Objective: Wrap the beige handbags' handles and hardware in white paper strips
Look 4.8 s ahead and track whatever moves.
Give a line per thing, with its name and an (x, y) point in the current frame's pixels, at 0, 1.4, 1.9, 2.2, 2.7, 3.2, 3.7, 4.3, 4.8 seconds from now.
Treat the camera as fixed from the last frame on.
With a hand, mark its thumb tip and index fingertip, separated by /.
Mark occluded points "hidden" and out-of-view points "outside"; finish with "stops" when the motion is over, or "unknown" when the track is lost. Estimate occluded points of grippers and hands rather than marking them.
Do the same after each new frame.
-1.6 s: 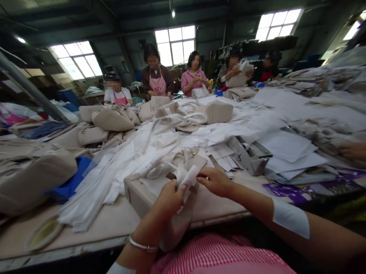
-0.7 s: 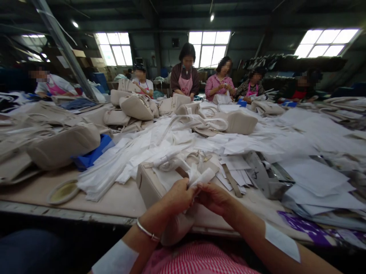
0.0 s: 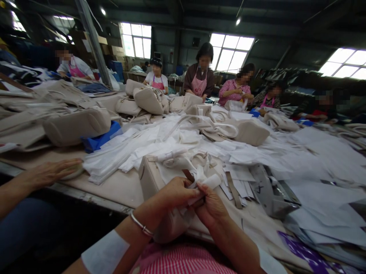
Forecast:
white paper strip: (207, 184) (204, 181) (201, 183) (201, 183) (197, 181) (195, 187) stops
right hand: (196, 182)/(196, 180) (206, 183)/(209, 192) (217, 196)/(210, 185) (210, 198)/(200, 198) (198, 187)/(198, 190) (193, 187)/(196, 193) (196, 194)/(188, 173) (194, 188)/(194, 192) (194, 190)/(194, 193)

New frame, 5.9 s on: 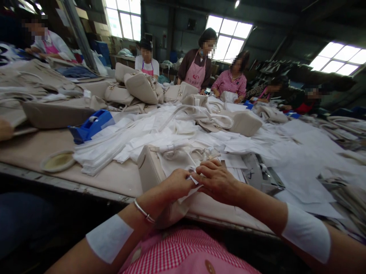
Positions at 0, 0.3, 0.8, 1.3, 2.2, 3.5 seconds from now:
beige handbag: (168, 179) (172, 178) (178, 178) (187, 168) (176, 178) (174, 179)
white paper strip: (192, 186) (191, 184) (201, 177) (203, 175) (201, 175) (200, 175)
left hand: (201, 181)/(198, 187) (202, 175)/(195, 184) (202, 175)/(196, 181) (206, 172)/(196, 179) (200, 173)/(197, 179) (199, 175)/(196, 178)
right hand: (198, 188)/(191, 177) (201, 182)/(193, 174) (246, 172)/(249, 158) (277, 172)/(275, 176) (227, 183)/(226, 191) (199, 176)/(199, 183)

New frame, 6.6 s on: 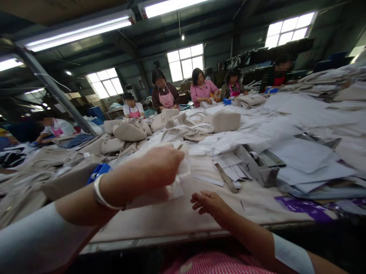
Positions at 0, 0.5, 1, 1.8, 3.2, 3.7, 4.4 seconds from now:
beige handbag: (157, 179) (158, 208) (197, 206) (187, 216) (197, 208) (200, 204) (198, 215)
left hand: (172, 170)/(176, 163) (135, 185)/(136, 197) (167, 201)/(170, 205) (172, 212)/(169, 199) (170, 209)/(176, 206) (171, 206)/(177, 202) (180, 177)/(180, 182)
right hand: (197, 195)/(195, 201) (192, 210)/(190, 213) (219, 200)/(219, 199) (169, 198)/(155, 189) (170, 173)/(177, 173) (173, 174)/(177, 173) (177, 168)/(175, 165)

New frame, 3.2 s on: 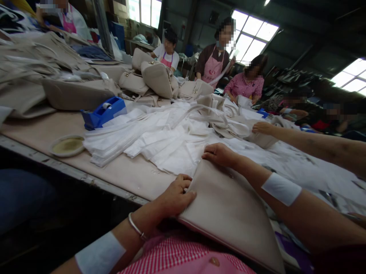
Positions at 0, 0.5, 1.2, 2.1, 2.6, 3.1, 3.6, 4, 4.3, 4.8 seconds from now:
beige handbag: (229, 212) (228, 208) (216, 214) (218, 215) (219, 215) (217, 216) (217, 218) (217, 218) (218, 216) (210, 209)
left hand: (196, 194)/(200, 194) (197, 191)/(201, 189) (211, 165)/(203, 168) (207, 168)/(200, 170) (206, 169)/(199, 171) (204, 170)/(198, 171) stops
right hand: (203, 156)/(208, 159) (202, 157)/(204, 158) (213, 155)/(211, 151) (226, 183)/(223, 185) (225, 185)/(224, 186) (224, 186)/(222, 184) (227, 192)/(224, 193) (222, 191)/(219, 193) (240, 174)/(235, 176) (278, 249)/(265, 238)

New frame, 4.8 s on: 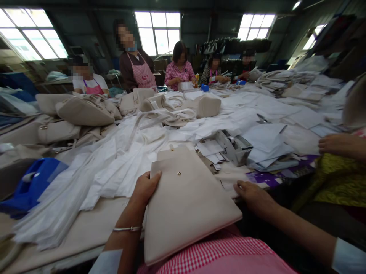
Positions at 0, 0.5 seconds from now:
beige handbag: (184, 202) (179, 208)
left hand: (161, 172)/(160, 177) (154, 176)/(153, 179)
right hand: (245, 189)/(236, 188) (197, 173)/(195, 176)

